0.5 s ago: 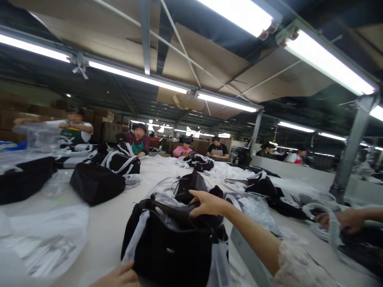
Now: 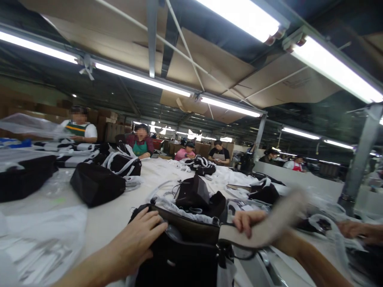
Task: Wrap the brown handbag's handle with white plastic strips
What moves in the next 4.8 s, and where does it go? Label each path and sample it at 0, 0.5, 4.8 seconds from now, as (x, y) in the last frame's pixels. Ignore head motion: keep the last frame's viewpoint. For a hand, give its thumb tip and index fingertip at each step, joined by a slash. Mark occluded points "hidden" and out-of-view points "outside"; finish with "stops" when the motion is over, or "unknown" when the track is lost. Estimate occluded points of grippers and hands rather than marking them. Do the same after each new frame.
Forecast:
dark brown handbag with white-wrapped handles: (180, 251) (177, 246) (223, 280)
left hand: (145, 253)/(169, 232) (149, 260)/(154, 254) outside

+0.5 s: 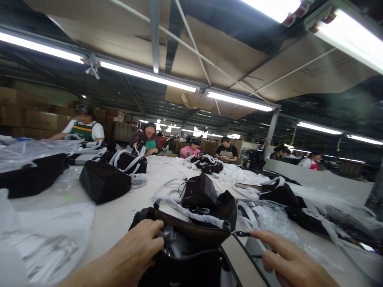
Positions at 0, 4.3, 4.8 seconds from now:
dark brown handbag with white-wrapped handles: (183, 254) outside outside
left hand: (153, 263)/(159, 258) outside (159, 274)/(161, 252)

